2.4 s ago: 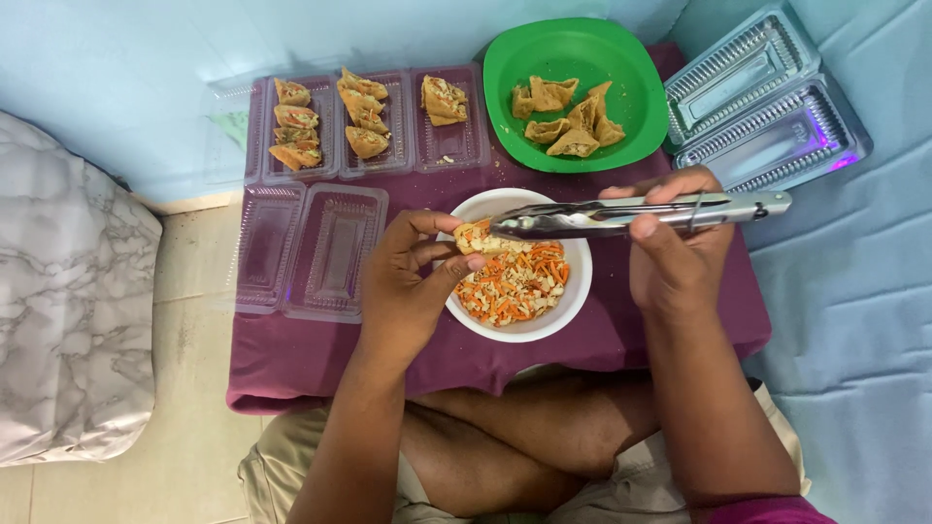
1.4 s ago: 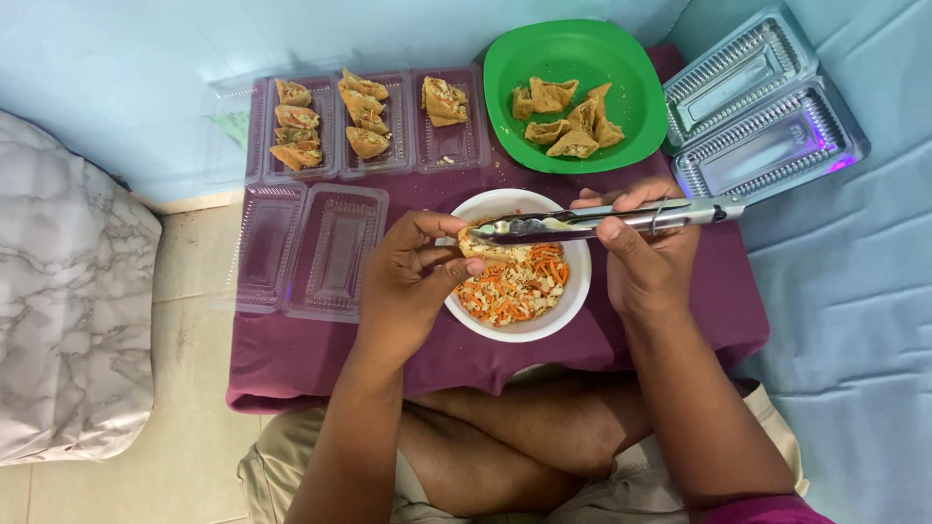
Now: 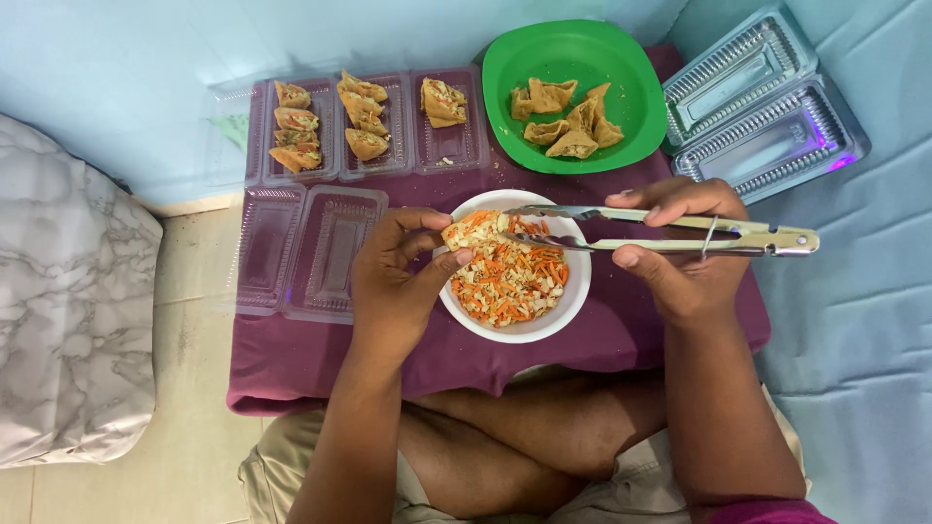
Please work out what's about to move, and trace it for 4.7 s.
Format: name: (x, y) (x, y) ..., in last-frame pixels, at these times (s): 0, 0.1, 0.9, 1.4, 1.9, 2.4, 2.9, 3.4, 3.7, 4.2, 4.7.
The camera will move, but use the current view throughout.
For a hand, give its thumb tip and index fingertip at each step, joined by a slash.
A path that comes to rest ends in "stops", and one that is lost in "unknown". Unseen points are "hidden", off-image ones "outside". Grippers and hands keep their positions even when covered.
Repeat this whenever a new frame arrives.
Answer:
metal tongs: (663, 231) (666, 233) (665, 225) (681, 219) (661, 223) (678, 220) (634, 215) (594, 221) stops
left hand: (467, 261)/(443, 223) (466, 263)/(442, 223) (467, 261)/(446, 222) (471, 253)/(451, 225) (473, 257)/(460, 227) (471, 257)/(457, 225) (475, 260)/(454, 230) (480, 262)/(456, 238) (486, 264)/(458, 240) stops
right hand: (616, 255)/(665, 220) (617, 253)/(669, 221) (621, 249)/(671, 214) (650, 226)/(695, 215) (630, 239)/(674, 217) (654, 230)/(693, 214) (647, 207)/(668, 204) (599, 207)/(618, 204) (607, 202)/(621, 201) (621, 197)/(632, 202) (606, 200)/(622, 203)

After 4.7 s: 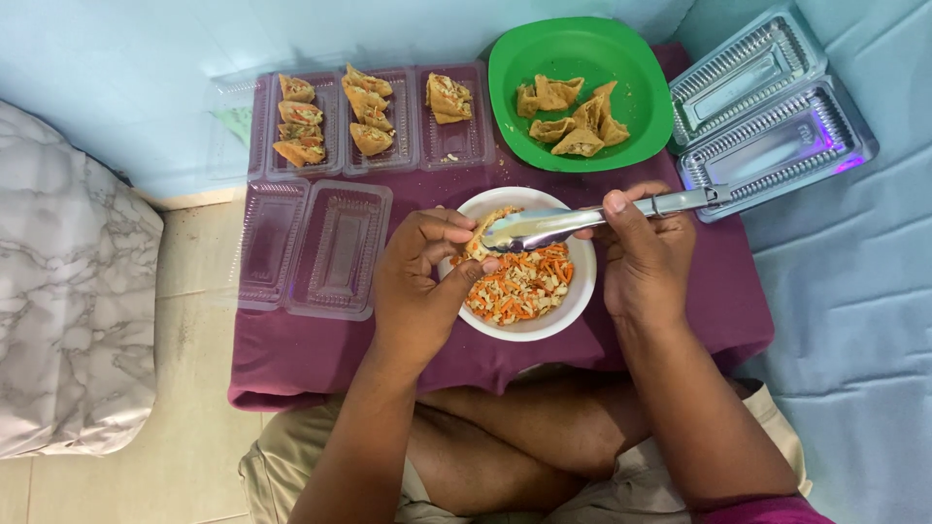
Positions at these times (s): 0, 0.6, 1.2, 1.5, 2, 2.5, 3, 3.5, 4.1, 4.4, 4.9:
metal tongs: (606, 215) (612, 217) (662, 201) (644, 209) (627, 211) (649, 205) (653, 204) (656, 199) (654, 206) (666, 206) (666, 212)
left hand: (496, 258)/(467, 241) (494, 259)/(465, 244) (489, 255)/(464, 238) (493, 258)/(464, 243) (495, 259)/(465, 249) (494, 259)/(466, 241) (482, 253)/(458, 230) (473, 248)/(457, 216) stops
right hand: (614, 198)/(630, 202) (606, 196)/(627, 206) (672, 176)/(687, 187) (653, 183)/(668, 195) (637, 185)/(648, 198) (669, 178)/(677, 192) (672, 184)/(683, 191) (656, 194)/(677, 185) (652, 209)/(674, 194) (665, 210)/(690, 191) (651, 217)/(685, 200)

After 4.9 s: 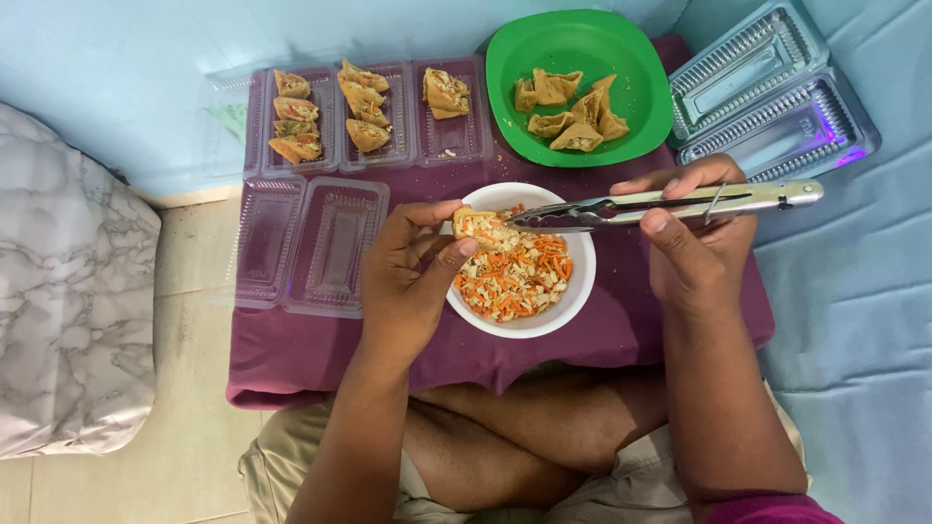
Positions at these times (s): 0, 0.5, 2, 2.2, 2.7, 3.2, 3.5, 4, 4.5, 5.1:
metal tongs: (664, 207) (687, 204) (689, 216) (658, 229) (766, 219) (720, 241) (751, 241) (623, 266) (602, 242) (663, 243)
stuffed fried tofu pocket: (484, 226) (469, 222) (477, 222) (480, 225) (482, 225) (489, 225) (488, 226) (475, 222) (464, 219) (463, 226)
left hand: (470, 242)/(458, 210) (459, 245)/(436, 207) (468, 250)/(446, 209) (471, 254)/(452, 214) (474, 254)/(455, 215) (484, 254)/(466, 219) (481, 252)/(463, 218) (467, 247)/(447, 214) (461, 233)/(434, 205) (462, 244)/(430, 229)
right hand: (649, 212)/(684, 195) (666, 212)/(707, 189) (658, 232)/(709, 203) (629, 256)/(675, 214) (738, 255)/(759, 200) (693, 284)/(695, 247) (714, 285)/(724, 250) (594, 319)/(600, 266) (555, 271)/(585, 237) (604, 271)/(641, 242)

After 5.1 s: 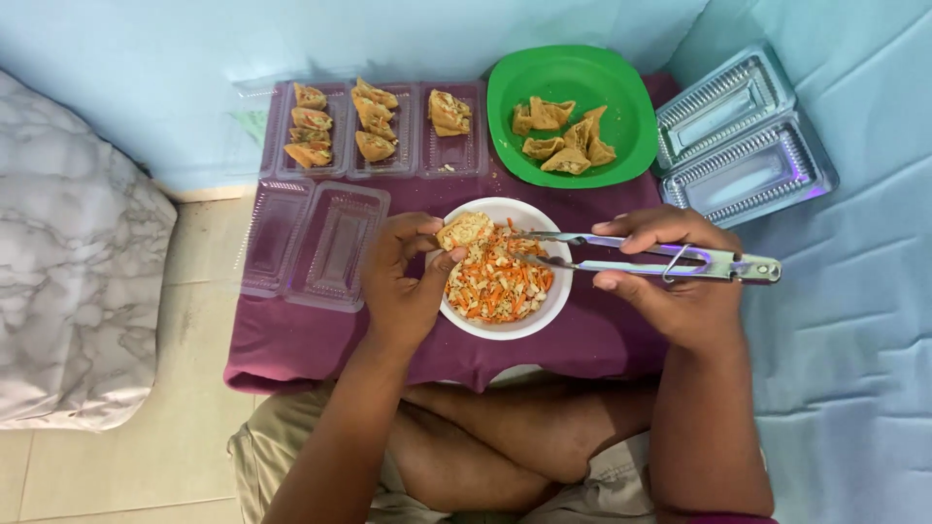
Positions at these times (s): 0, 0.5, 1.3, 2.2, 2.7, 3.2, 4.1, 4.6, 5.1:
metal tongs: (645, 256) (548, 295) (618, 324) (768, 515) (734, 437) (651, 323) (646, 350) (656, 354) (680, 339)
stuffed fried tofu pocket: (465, 231) (461, 227) (452, 250) (428, 384) (430, 357) (432, 287) (408, 302) (413, 308) (434, 286)
left hand: (462, 248)/(434, 232) (469, 249)/(441, 234) (456, 269)/(423, 251) (421, 422)/(386, 382) (428, 395)/(391, 355) (425, 321)/(388, 291) (406, 338)/(367, 307) (410, 341)/(372, 312) (439, 324)/(397, 293)
right hand: (591, 280)/(626, 255) (516, 295)/(539, 293) (563, 327)/(605, 317) (686, 520)/(811, 507) (652, 442)/(754, 431) (598, 342)/(667, 313) (591, 371)/(660, 341) (597, 373)/(672, 345) (631, 363)/(707, 331)

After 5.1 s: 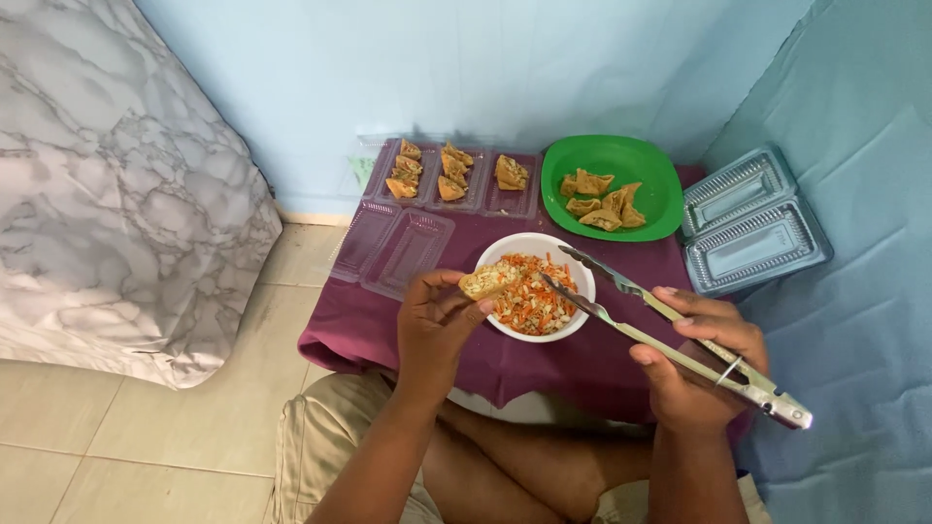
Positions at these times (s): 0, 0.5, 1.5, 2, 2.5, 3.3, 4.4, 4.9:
metal tongs: (670, 333) (653, 311) (608, 307) (565, 337) (652, 275) (638, 282) (641, 310) (631, 315)
stuffed fried tofu pocket: (489, 281) (510, 259) (519, 260) (518, 256) (502, 249) (508, 254) (519, 259) (511, 256)
left hand: (487, 311)/(461, 281) (508, 286)/(487, 258) (520, 276)/(500, 266) (509, 275)/(505, 264) (510, 265)/(484, 255) (512, 269)/(488, 257) stops
right hand: (631, 348)/(691, 330) (613, 324)/(669, 306) (576, 303)/(602, 302) (540, 328)/(551, 332) (620, 284)/(674, 259) (602, 298)/(646, 271) (603, 315)/(662, 312) (595, 319)/(643, 313)

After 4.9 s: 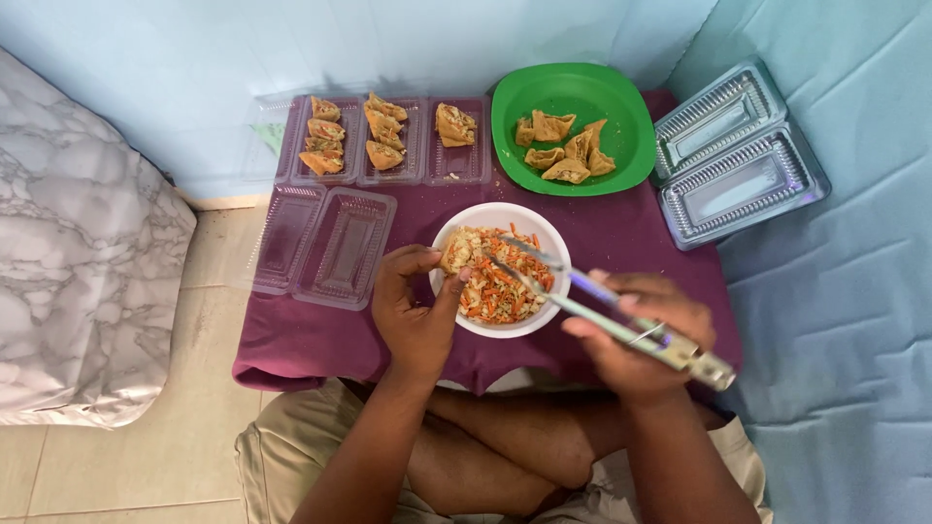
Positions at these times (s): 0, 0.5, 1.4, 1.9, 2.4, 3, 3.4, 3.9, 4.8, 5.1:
metal tongs: (609, 310) (563, 269) (560, 272) (628, 250) (601, 250) (619, 246) (583, 250) (590, 248) (594, 243) (631, 235)
stuffed fried tofu pocket: (460, 250) (456, 248) (455, 249) (462, 250) (473, 258) (477, 261) (476, 265) (477, 264) (475, 261) (473, 255)
left hand: (467, 270)/(436, 259) (466, 266)/(435, 256) (460, 267)/(430, 256) (468, 268)/(435, 256) (482, 277)/(453, 254) stops
right hand: (568, 319)/(622, 306) (534, 284)/(569, 259) (538, 282)/(562, 268) (634, 241)/(659, 244) (622, 255)/(640, 245) (651, 235)/(665, 236) (611, 234)/(624, 236) (613, 229)/(624, 233) (622, 224)/(632, 231) (657, 218)/(670, 227)

